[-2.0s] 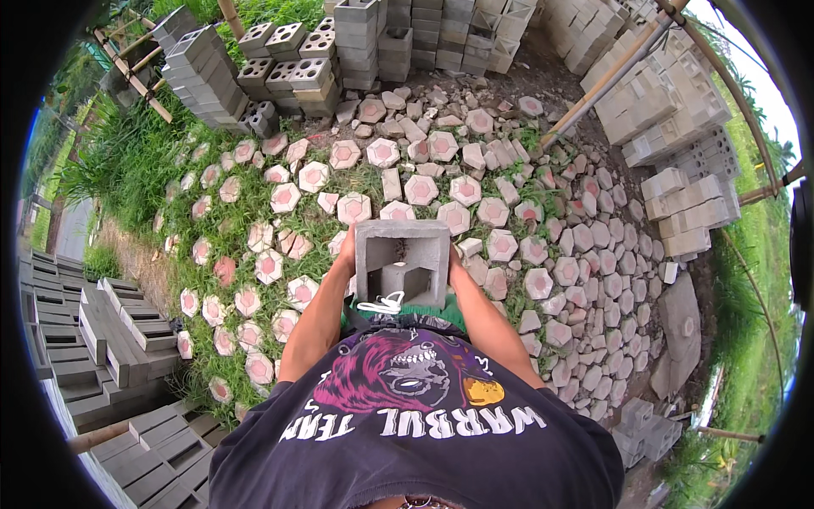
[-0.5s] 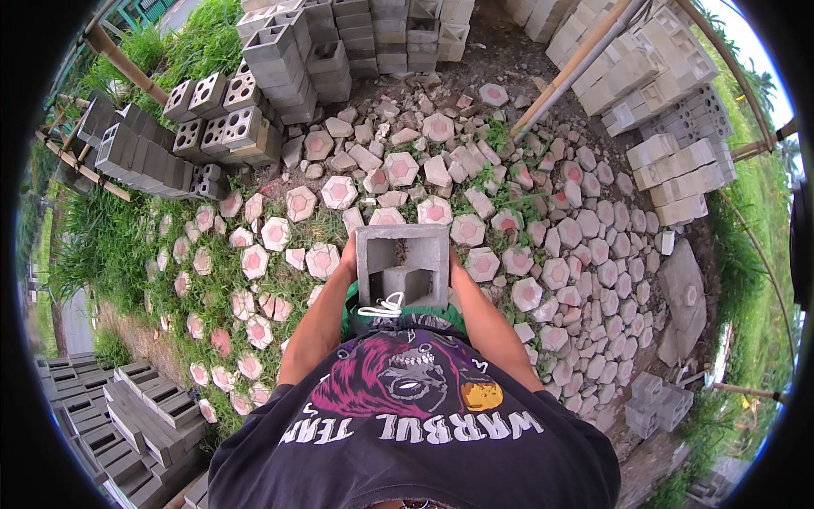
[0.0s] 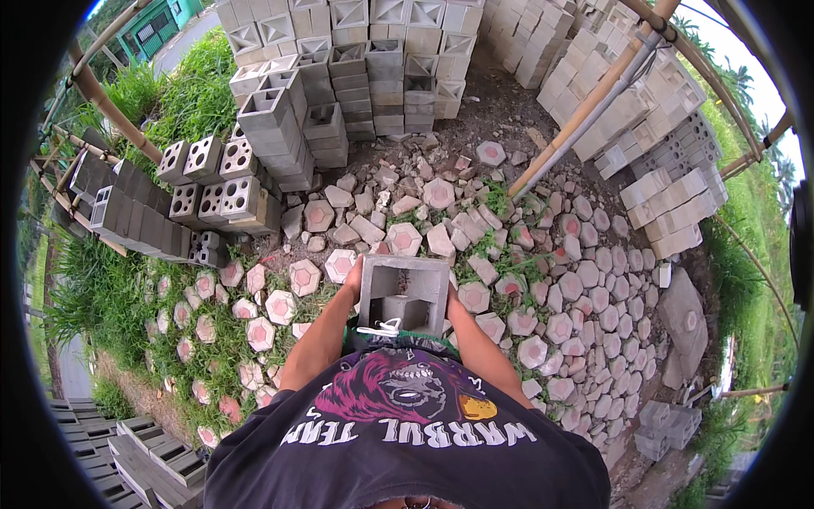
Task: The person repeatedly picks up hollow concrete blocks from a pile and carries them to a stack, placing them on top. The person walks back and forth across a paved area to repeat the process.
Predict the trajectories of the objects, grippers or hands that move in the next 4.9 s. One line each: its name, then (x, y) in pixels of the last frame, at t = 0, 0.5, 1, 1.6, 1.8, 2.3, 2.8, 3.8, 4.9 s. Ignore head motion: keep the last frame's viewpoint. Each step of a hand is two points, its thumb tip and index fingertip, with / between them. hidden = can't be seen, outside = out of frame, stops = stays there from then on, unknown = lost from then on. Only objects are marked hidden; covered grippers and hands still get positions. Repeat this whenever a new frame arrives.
square hollow gray concrete block: (403, 295) (375, 260) (370, 218) (396, 155) (400, 148) (391, 128) (365, 97) (354, 122) (327, 117)
left hand: (362, 254)/(383, 262) (341, 224)/(361, 234) (333, 200)/(355, 205) (362, 139)/(380, 148) (366, 132)/(384, 140) (358, 123)/(374, 127) (327, 106)/(344, 113) (340, 155)/(351, 153) (314, 143)/(317, 142)
right hand: (440, 272)/(425, 275) (416, 243)/(402, 247) (410, 203)/(397, 209) (426, 151)/(414, 158) (430, 148)/(418, 154) (416, 124)/(407, 131) (382, 84)/(377, 94) (359, 123)/(362, 133) (351, 106)/(347, 114)

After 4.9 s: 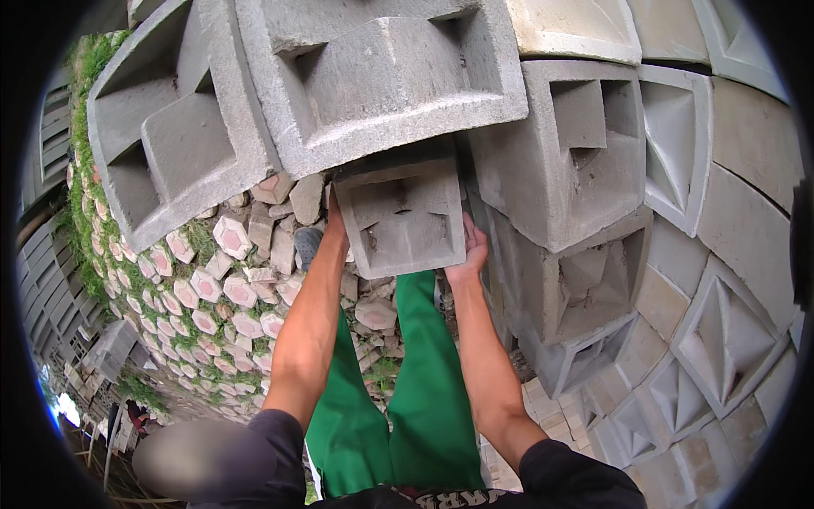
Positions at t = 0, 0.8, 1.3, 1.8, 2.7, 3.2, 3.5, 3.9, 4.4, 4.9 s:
square hollow gray concrete block: (402, 216) (417, 191) (413, 181) (412, 182) (412, 182) hidden hidden hidden hidden hidden
left hand: (342, 180)/(361, 173) (340, 150)/(362, 141) (356, 154)/(375, 149) (395, 311)/(396, 321) (245, 349)/(251, 344) (228, 401)/(231, 397) (194, 412)/(198, 406) (153, 425)/(156, 419) (163, 439)/(166, 433) (178, 459)/(178, 453)
right hand: (477, 227)/(462, 211) (469, 202)/(455, 182) (469, 194)/(450, 176) (404, 321)/(412, 310) (258, 301)/(272, 288) (200, 387)/(207, 380) (191, 402)/(199, 397) (128, 406)/(138, 402) (148, 427)/(156, 422) (167, 441)/(171, 437)

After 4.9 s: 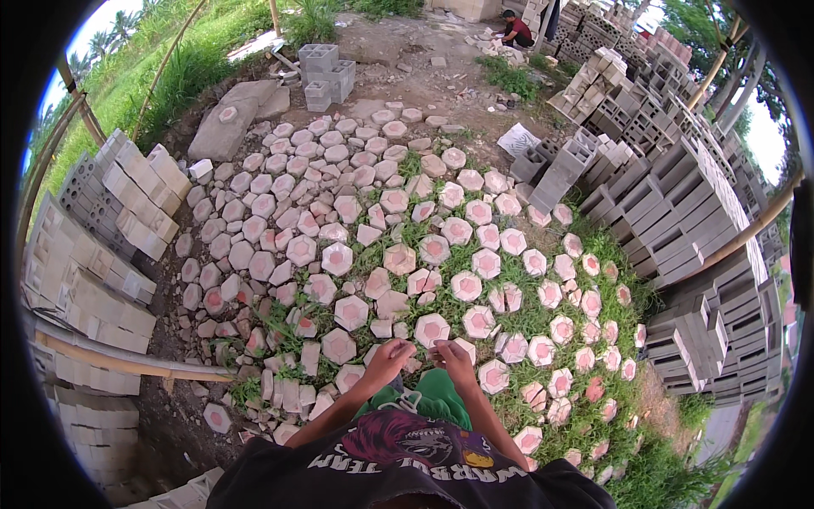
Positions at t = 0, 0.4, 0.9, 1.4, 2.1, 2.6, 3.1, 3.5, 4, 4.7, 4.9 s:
left hand: (412, 348)/(413, 352) (412, 318)/(415, 320) (454, 225)/(444, 228) (459, 206)/(449, 210) (412, 139)/(409, 140) (395, 134)/(392, 136) (394, 110)/(391, 112) (404, 97)/(402, 99) (405, 93)/(408, 97) (355, 71)/(358, 74) (355, 70)/(358, 74)
right hand: (439, 344)/(433, 345) (426, 309)/(421, 314) (467, 225)/(461, 230) (462, 209)/(458, 215) (441, 145)/(444, 148) (423, 132)/(428, 137) (425, 106)/(428, 109) (431, 102)/(434, 106) (414, 95)/(413, 101) (373, 71)/(373, 76) (372, 70)/(372, 76)

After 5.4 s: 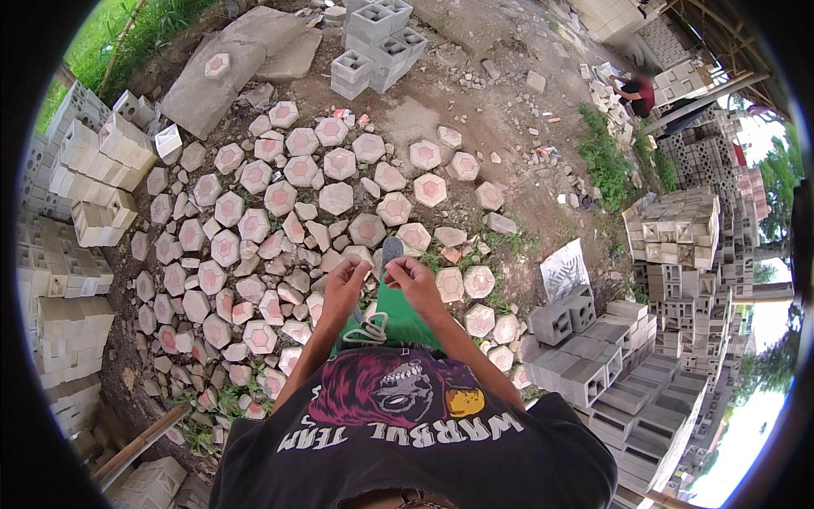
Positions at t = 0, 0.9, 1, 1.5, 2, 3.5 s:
left hand: (366, 264)/(370, 270) (397, 152)/(399, 161) (390, 148)/(394, 156) (357, 89)/(360, 98) (338, 71)/(341, 78) (342, 13)/(342, 18)
right hand: (391, 265)/(388, 269) (426, 151)/(421, 159) (424, 144)/(419, 152) (396, 89)/(392, 96) (372, 71)/(369, 77) (370, 12)/(368, 18)

